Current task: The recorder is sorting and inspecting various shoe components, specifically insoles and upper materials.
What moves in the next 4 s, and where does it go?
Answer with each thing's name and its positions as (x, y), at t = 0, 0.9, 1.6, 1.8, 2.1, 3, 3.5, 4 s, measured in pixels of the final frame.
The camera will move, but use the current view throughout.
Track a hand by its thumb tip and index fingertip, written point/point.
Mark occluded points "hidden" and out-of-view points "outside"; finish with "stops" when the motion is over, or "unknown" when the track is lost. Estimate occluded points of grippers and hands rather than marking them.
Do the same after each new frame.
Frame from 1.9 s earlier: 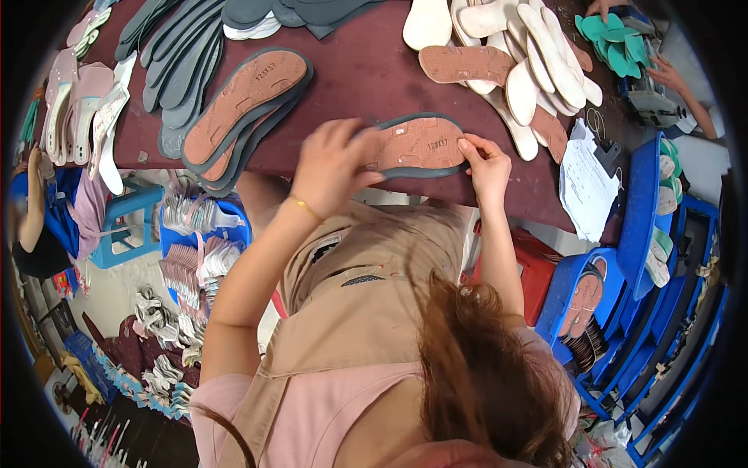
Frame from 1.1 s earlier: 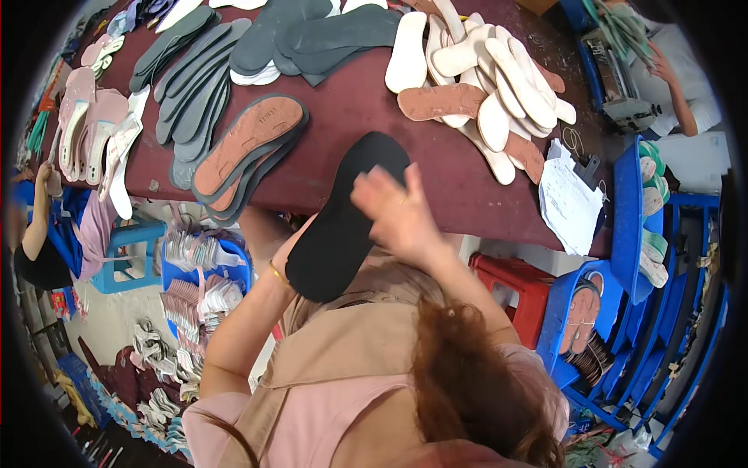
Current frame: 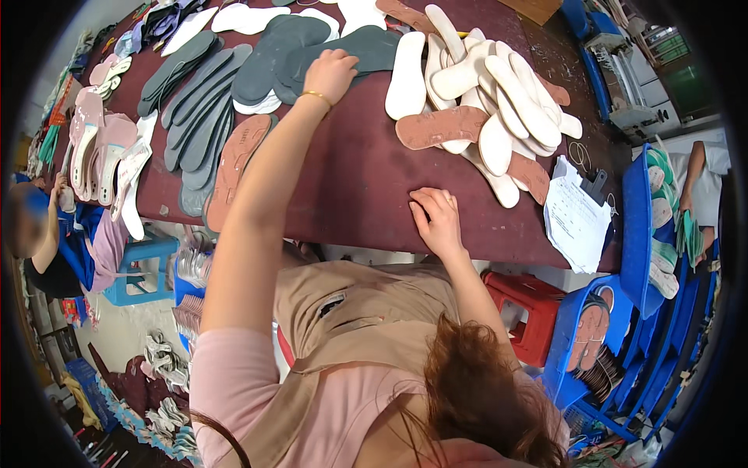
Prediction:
brown and white insole: (407, 76) (436, 81) (459, 47) (457, 67) (459, 72) (462, 84) stops
brown and white insole: (444, 126) (485, 130) hidden hidden hidden (505, 133) stops
dark gray insole cover: (351, 49) (358, 60) (366, 56) (361, 48) outside hidden hidden hidden
stack of gray insole covers: hidden hidden (363, 68) (363, 68) (363, 68) (345, 194) (353, 200) (362, 203)
left hand: (353, 71)/(353, 62) (342, 78)/(347, 74) (348, 90)/(352, 66) (347, 72)/(348, 61) (335, 5)/(324, 2) (375, 217)/(387, 209) (397, 208)/(410, 182) (387, 229)/(393, 205)
right hand: (416, 206)/(415, 198) (487, 141)/(473, 116) (450, 81)/(460, 65) (460, 75)/(468, 60) (464, 77)/(469, 63) (397, 234)/(391, 221) (402, 255)/(400, 252) (454, 137)/(457, 128)

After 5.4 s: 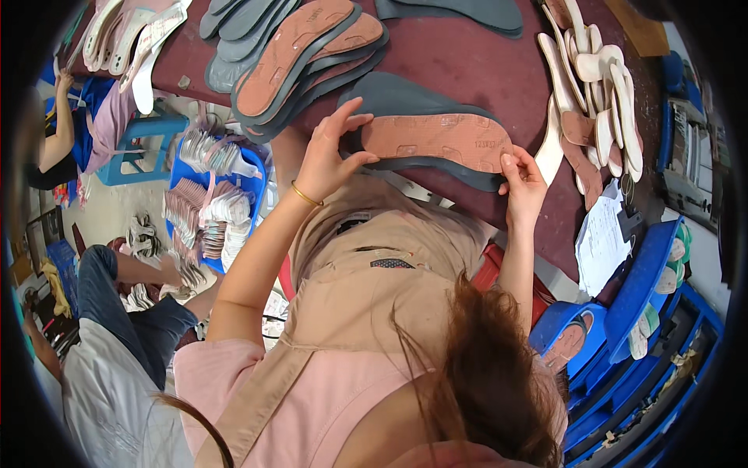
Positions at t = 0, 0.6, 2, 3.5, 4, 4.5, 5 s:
brown and white insole: (435, 139) (451, 137) hidden (286, 43) stops
brown and white insole: hidden hidden hidden (437, 136) (450, 134) (447, 130) (457, 108)
dark gray insole cover: (432, 166) (432, 166) (340, 39) (297, 56) stops
dark gray insole cover: hidden hidden hidden (444, 165) (444, 165) (448, 162) (453, 123)
left hand: (374, 160)/(357, 100) (409, 159)/(421, 123) (310, 53)/(325, 31) (368, 165)/(358, 116) (414, 158)/(430, 132) (427, 158)/(443, 133) (441, 124)/(448, 101)
right hand: (505, 155)/(509, 146) (495, 156)/(501, 147) (529, 119)/(546, 106) (501, 142)/(505, 136) (494, 145)/(501, 137) (451, 101)/(471, 87) (518, 115)/(529, 113)

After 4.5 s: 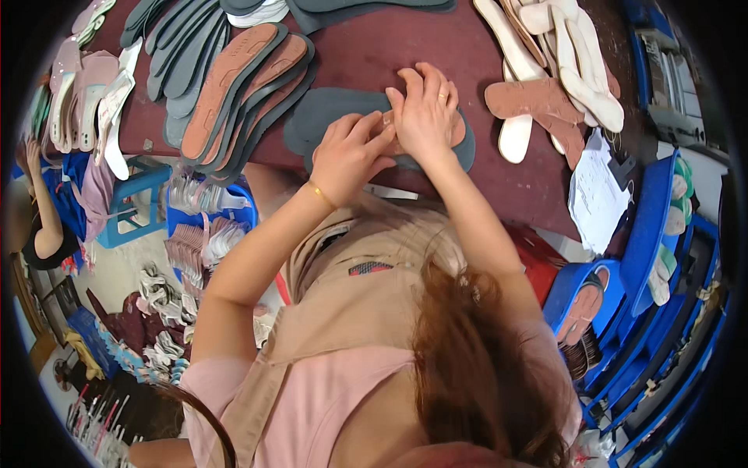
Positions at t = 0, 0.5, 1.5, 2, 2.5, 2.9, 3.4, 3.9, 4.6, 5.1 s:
brown and white insole: (395, 126) (395, 103) (269, 89) (214, 92) (214, 92) (214, 92) (214, 92) (214, 92) (214, 92) hidden
brown and white insole: (587, 87) (587, 87) (587, 87) (592, 79) (397, 107) (401, 158) (391, 140) (402, 139) (407, 111) (271, 54)
stack of gray insole covers: (330, 110) (330, 110) (330, 110) (403, 139) (396, 169) (396, 169) (396, 169) (396, 169) (396, 169) (400, 141)
dark gray insole cover: (403, 158) (395, 119) (306, 113) (226, 99) (226, 99) (226, 99) (226, 99) (226, 99) (226, 99) hidden
dark gray insole cover: hidden hidden hidden hidden hidden hidden (402, 166) (402, 166) (413, 120) (285, 66)
left hand: (384, 158)/(391, 130) (384, 123)/(388, 97) (259, 123)/(290, 87) (375, 155)/(382, 139) (383, 112)/(400, 114) (347, 203)/(342, 160) (329, 170)/(312, 126) (385, 168)/(402, 136) (390, 124)/(397, 96) (262, 92)/(255, 57)
right hand: (393, 96)/(408, 76) (461, 90)/(477, 83) (334, 132)/(325, 74) (562, 76)/(582, 67) (390, 196)/(385, 188) (479, 143)/(486, 136) (468, 146)/(474, 139) (459, 146)/(469, 138) (473, 114)/(485, 113) (414, 162)/(417, 146)

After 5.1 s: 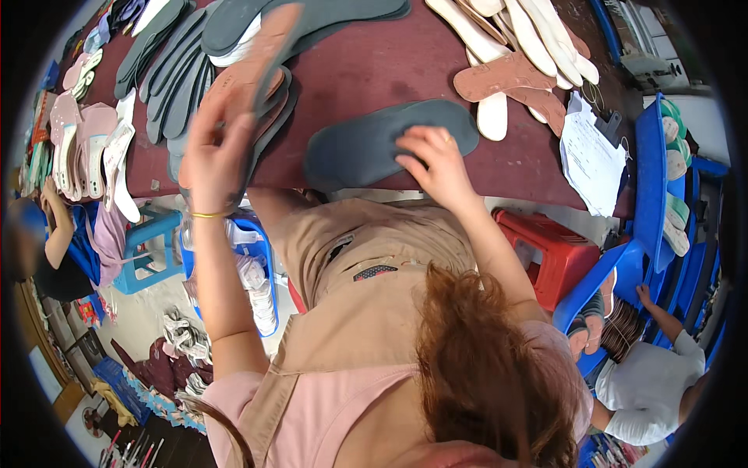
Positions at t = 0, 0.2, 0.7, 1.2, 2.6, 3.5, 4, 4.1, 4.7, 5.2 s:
brown and white insole: (251, 82) (227, 100) (220, 111) (220, 111) (220, 111) (220, 111) hidden hidden hidden hidden
brown and white insole: (553, 44) (553, 44) (557, 40) (548, 33) (393, 136) (354, 103) (221, 107) stops
brown and white insole: (504, 76) (504, 76) (504, 76) (504, 76) (504, 76) (504, 76) (496, 75) (497, 79) (386, 160) (373, 141)
stack of gray insole covers: (386, 143) (381, 144) (372, 138) (379, 142) (379, 142) (379, 142) (363, 141) (371, 145) (374, 173) (374, 173)
dark gray insole cover: (267, 91) (244, 108) (232, 118) (232, 118) (232, 118) (232, 118) hidden hidden hidden hidden
dark gray insole cover: hidden hidden hidden hidden (400, 166) (365, 107) (233, 116) stops
left hand: (250, 117)/(239, 88) (243, 119)/(235, 95) (344, 169)/(358, 155) (357, 105)/(349, 55) (380, 166)/(388, 142) (335, 120)/(347, 103) (349, 167)/(350, 147) (370, 179)/(369, 159) (350, 166)/(350, 145) (326, 179)/(303, 141)
right hand: (403, 160)/(403, 144) (433, 119)/(440, 108) (559, 70)/(574, 60) (599, 59)/(598, 57) (446, 142)/(458, 124) (339, 157)/(350, 141) (502, 76)/(499, 56) (512, 92)/(501, 64) (423, 171)/(413, 122) (445, 127)/(452, 116)

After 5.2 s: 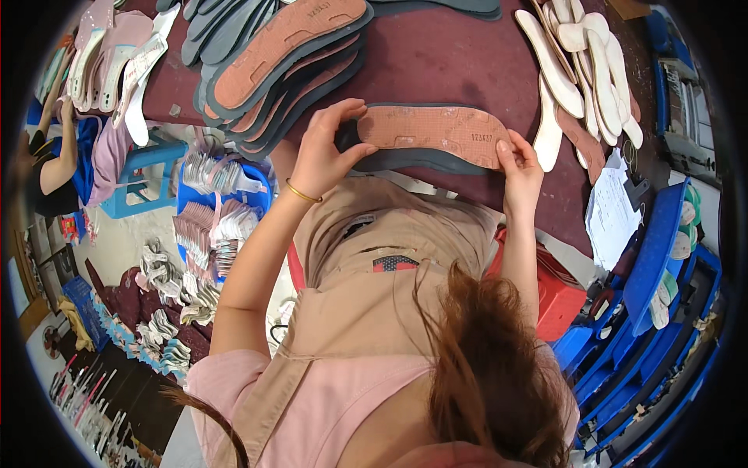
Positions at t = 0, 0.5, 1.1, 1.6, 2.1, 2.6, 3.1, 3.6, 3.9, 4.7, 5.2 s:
brown and white insole: (432, 131) (431, 130) (437, 129) (464, 97) (435, 85) (314, 53) (279, 44) (393, 89) (401, 73) (433, 129) (407, 109)
stack of gray insole covers: (415, 160) (415, 160) (415, 160) (415, 160) (428, 158) (440, 156) (453, 153) (430, 151) stops
dark gray insole cover: (421, 156) (421, 156) (430, 159) (462, 123) (448, 107) (389, 90) (402, 133) stops
left hand: (371, 152)/(360, 106) (366, 152)/(365, 112) (420, 152)/(432, 128) (439, 125)/(452, 86) (421, 114)/(431, 88) (298, 80)/(350, 54) (268, 59)/(288, 31) (365, 94)/(396, 77) (386, 88)/(403, 63) (391, 186)/(391, 141) (352, 150)/(327, 100)
right hand: (500, 141)/(508, 132) (492, 144)/(503, 139) (444, 86)/(461, 72) (533, 114)/(531, 106) (482, 88)/(471, 85) (426, 104)/(438, 110) (497, 126)/(507, 124) (406, 124)/(409, 92) (448, 121)/(452, 117) (487, 116)/(491, 102) (480, 103)/(483, 98)

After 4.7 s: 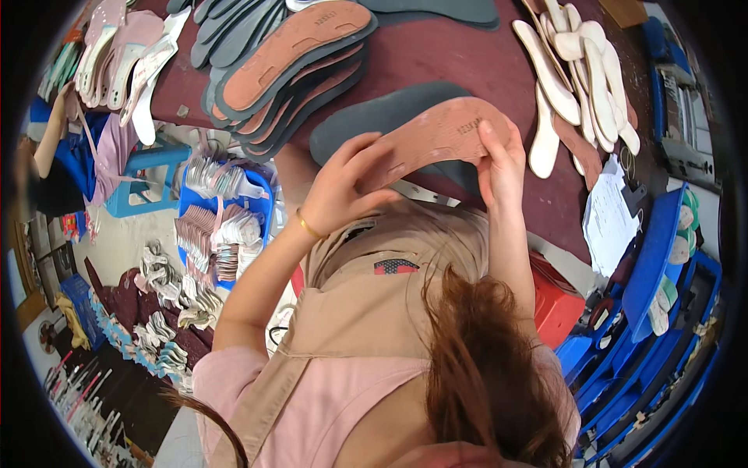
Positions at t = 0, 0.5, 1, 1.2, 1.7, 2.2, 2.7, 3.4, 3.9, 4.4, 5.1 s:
brown and white insole: (432, 136) (409, 118) (411, 116) (412, 115) (419, 95) hidden hidden (262, 44) stops
brown and white insole: hidden hidden hidden hidden (627, 114) (627, 114) (627, 114) (620, 109) (476, 144) (435, 135) (449, 127)
dark gray insole cover: (386, 113) (386, 113) (386, 113) (386, 113) (428, 120) (434, 98) (125, 65) (273, 53) stops
dark gray insole cover: hidden hidden hidden hidden hidden (461, 81) (436, 113) (437, 139) (402, 118) stops
left hand: (391, 191)/(392, 147) (355, 156)/(332, 107) (376, 149)/(369, 120) (405, 139)/(413, 112) (412, 122)/(418, 89) (406, 106)/(424, 79) (142, 59)/(129, 41) (424, 175)/(432, 156) (394, 166)/(402, 119) (369, 171)/(358, 125) (419, 164)/(435, 136)
right hand: (485, 123)/(489, 110) (478, 111)/(482, 106) (473, 116)/(478, 111) (467, 109)/(478, 98) (474, 111)/(487, 109) (471, 88)/(493, 81) (473, 141)/(505, 126) (597, 123)/(607, 116) (526, 138)/(511, 133) (502, 135)/(504, 132) (487, 137)/(499, 127)

